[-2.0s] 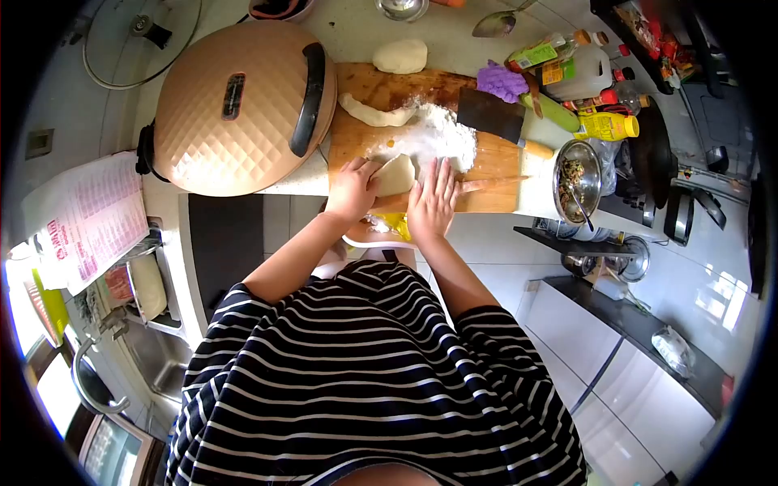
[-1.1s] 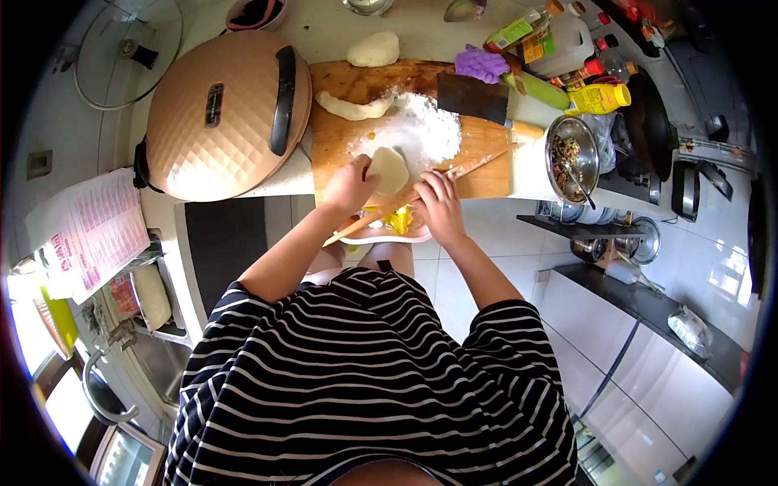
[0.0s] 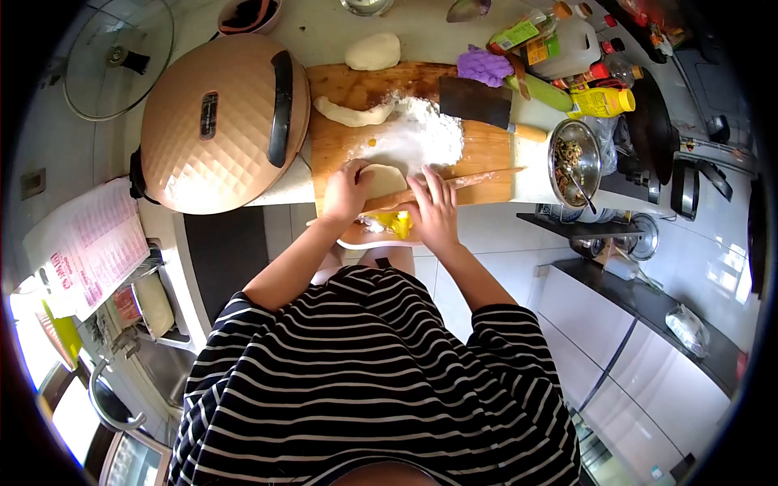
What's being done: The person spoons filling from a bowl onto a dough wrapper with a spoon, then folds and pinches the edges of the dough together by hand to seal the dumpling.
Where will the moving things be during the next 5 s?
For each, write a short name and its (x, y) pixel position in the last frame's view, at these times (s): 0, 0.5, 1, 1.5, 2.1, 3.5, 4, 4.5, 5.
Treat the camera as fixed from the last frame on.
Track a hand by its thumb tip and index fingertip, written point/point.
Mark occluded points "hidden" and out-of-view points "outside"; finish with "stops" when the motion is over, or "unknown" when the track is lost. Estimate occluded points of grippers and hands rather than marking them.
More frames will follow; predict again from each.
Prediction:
wooden rolling pin: (416, 193) (416, 192) (410, 177) (407, 168) (409, 172) (426, 199) (432, 192) (420, 168) (423, 178)
round dough wrapper: (383, 185) (382, 178) (373, 167) (370, 162) (369, 166) (386, 183) (390, 178) (380, 164) (385, 169)
left hand: (370, 173)/(369, 168) (369, 179)/(371, 168) (370, 175)/(370, 164) (364, 177)/(365, 163) (359, 175)/(362, 164) (376, 182)/(372, 163) (378, 190)/(375, 168) (374, 174)/(375, 152) (377, 174)/(373, 162)
right hand: (408, 203)/(414, 178) (400, 190)/(414, 156) (391, 146)/(407, 116) (389, 133)/(406, 104) (391, 140)/(407, 113) (403, 214)/(414, 185) (412, 202)/(426, 171) (395, 140)/(410, 113) (399, 159)/(420, 132)

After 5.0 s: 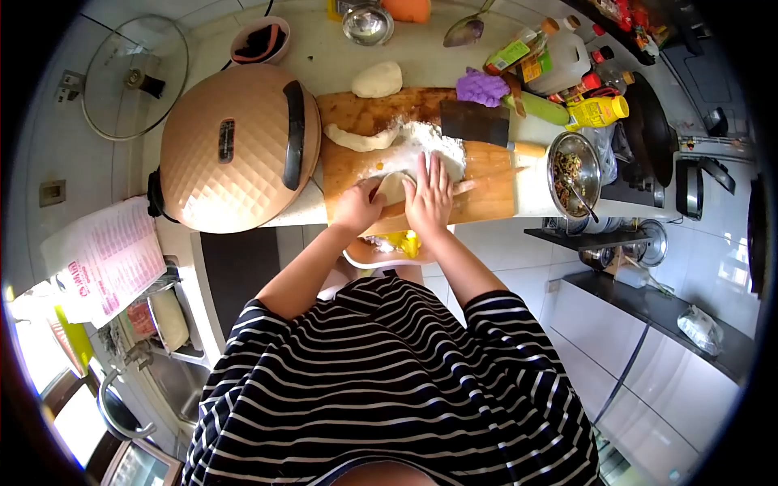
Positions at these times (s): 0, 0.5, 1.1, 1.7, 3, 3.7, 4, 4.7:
wooden rolling pin: (428, 198) (433, 212) (439, 214) (435, 206) (428, 216) (449, 214) (442, 205) (439, 196)
round dough wrapper: (393, 191) (396, 199) (401, 201) (398, 197) (395, 201) (410, 200) (408, 199) (402, 200)
left hand: (385, 195)/(381, 185) (388, 194)/(381, 179) (397, 198)/(392, 181) (385, 204)/(381, 188) (387, 193)/(382, 178) (392, 207)/(388, 193) (390, 194)/(391, 182) (386, 228)/(377, 190)
right hand: (405, 181)/(423, 154) (409, 210)/(429, 180) (425, 227)/(431, 208) (414, 199)/(433, 171) (413, 215)/(433, 184) (439, 223)/(440, 204) (420, 201)/(439, 172) (417, 180)/(439, 152)

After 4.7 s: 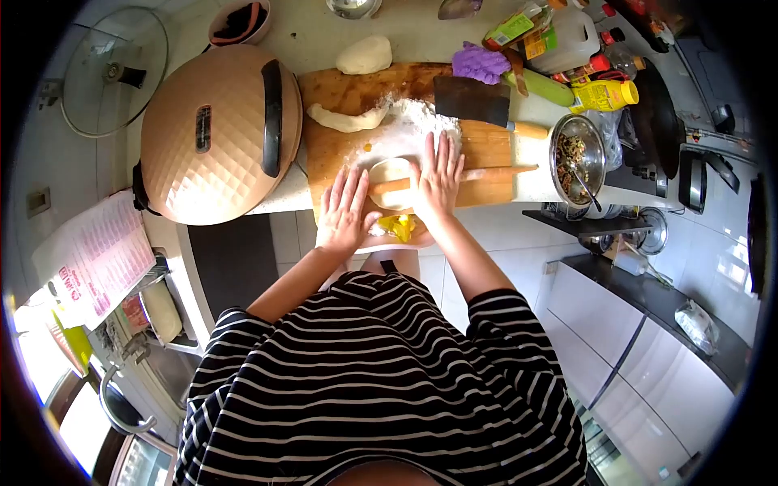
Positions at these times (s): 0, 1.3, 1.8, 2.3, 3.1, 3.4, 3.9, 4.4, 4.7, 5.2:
wooden rolling pin: (432, 180) (429, 181) (427, 163) (425, 153) (455, 154) (456, 162) (432, 185) (425, 192) (421, 176) (420, 185)
left hand: (375, 214)/(365, 174) (383, 228)/(397, 201) (392, 235)/(406, 202) (391, 236)/(405, 203) (385, 171)/(376, 149) (394, 176)/(393, 158) (340, 192)/(337, 173) (351, 192)/(337, 159) (349, 165)/(345, 131) (353, 179)/(341, 143)
right hand: (408, 162)/(432, 132) (423, 182)/(433, 170) (422, 159)/(430, 150) (415, 155)/(413, 144) (460, 168)/(463, 150) (457, 173)/(464, 158) (436, 191)/(435, 174) (406, 193)/(410, 164) (406, 158)/(421, 126) (403, 173)/(420, 143)

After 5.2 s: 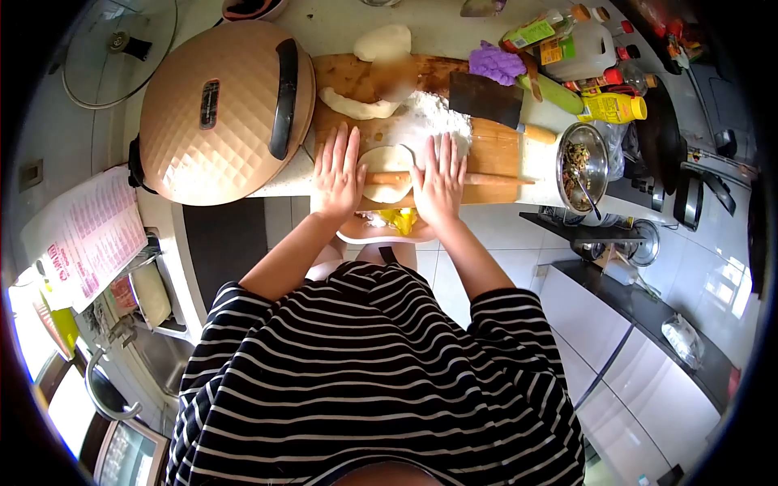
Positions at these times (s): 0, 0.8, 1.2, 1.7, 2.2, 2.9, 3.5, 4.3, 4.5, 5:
wooden rolling pin: (429, 179) (424, 187) (424, 194) (431, 176) (437, 164) stops
round dough wrapper: (387, 174) (387, 174) (391, 173) (391, 135) (396, 165) (397, 179) (391, 187) (403, 243) (451, 256) (519, 270)
left hand: (362, 167)/(353, 129) (363, 178)/(355, 152) (379, 167)/(369, 153) (368, 121)/(381, 108) (366, 143)/(392, 142) (375, 160)/(383, 172) (357, 165)/(376, 163) (401, 219)/(397, 206) (457, 236)/(451, 218) (529, 246)/(514, 228)
right hand: (412, 166)/(432, 137) (414, 192)/(427, 171) (424, 201)/(423, 188) (431, 185)/(421, 171) (431, 154)/(424, 140) (403, 168)/(402, 159) (401, 181)/(397, 171) (414, 220)/(408, 198) (470, 236)/(465, 214) (537, 266)/(532, 228)

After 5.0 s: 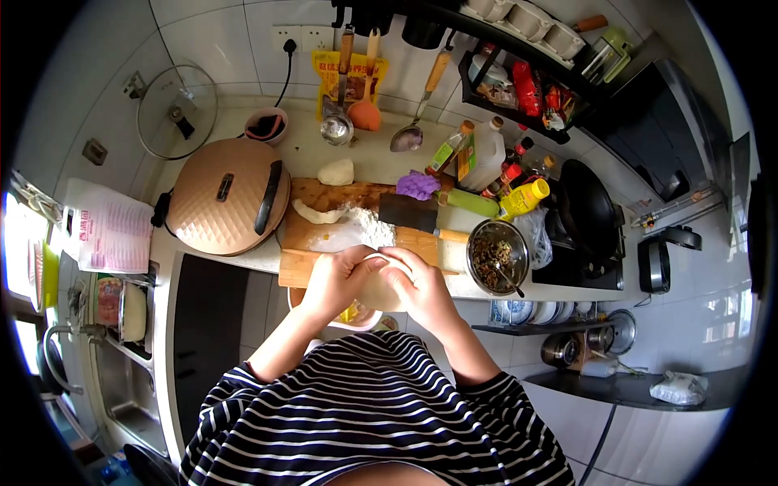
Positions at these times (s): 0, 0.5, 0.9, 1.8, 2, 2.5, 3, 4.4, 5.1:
left hand: (379, 261)/(376, 258) (381, 253)/(376, 252) (370, 247)/(369, 250) (375, 247)/(371, 243) (373, 250)/(369, 245) (379, 257)/(373, 255) (371, 259)/(368, 263) (377, 252)/(373, 249) (375, 261)/(369, 260)
right hand: (384, 271)/(383, 253) (395, 270)/(390, 254) (392, 261)/(386, 250) (383, 252)/(383, 250) (384, 256)/(381, 256) (385, 259)/(384, 263) (382, 265)/(379, 262) (376, 265)/(382, 267) (385, 262)/(384, 252)

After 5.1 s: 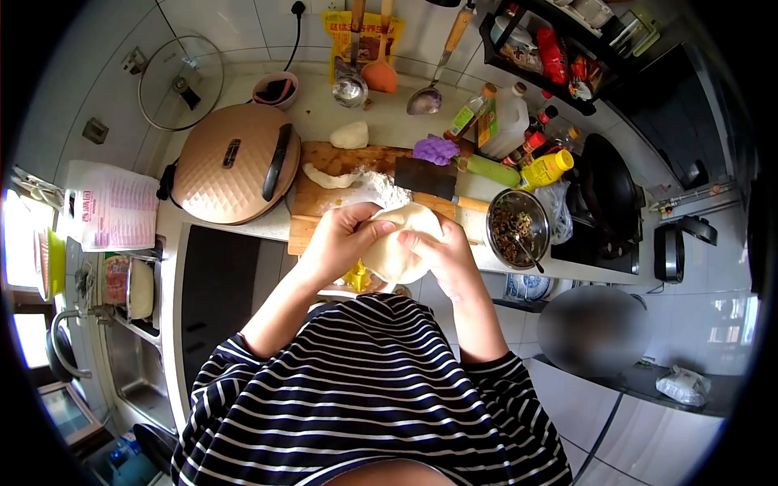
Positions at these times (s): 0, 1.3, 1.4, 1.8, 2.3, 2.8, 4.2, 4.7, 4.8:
round dough wrapper: (400, 243) (399, 246) (398, 249) (390, 250) (393, 248) (400, 252) (418, 277) (435, 302) (457, 305)
left hand: (392, 227)/(385, 226) (392, 216)/(391, 220) (397, 219)/(393, 224) (383, 206)/(392, 216) (392, 215)/(396, 227) (398, 219)/(404, 229) (409, 260)/(406, 262) (426, 280)/(424, 287) (442, 291)/(445, 283)
right hand: (403, 229)/(401, 217) (413, 223)/(407, 221) (413, 226)/(407, 224) (408, 230)/(400, 232) (411, 225)/(408, 230) (423, 226)/(422, 226) (428, 265)/(423, 252) (449, 290)/(445, 281) (471, 288)/(465, 275)

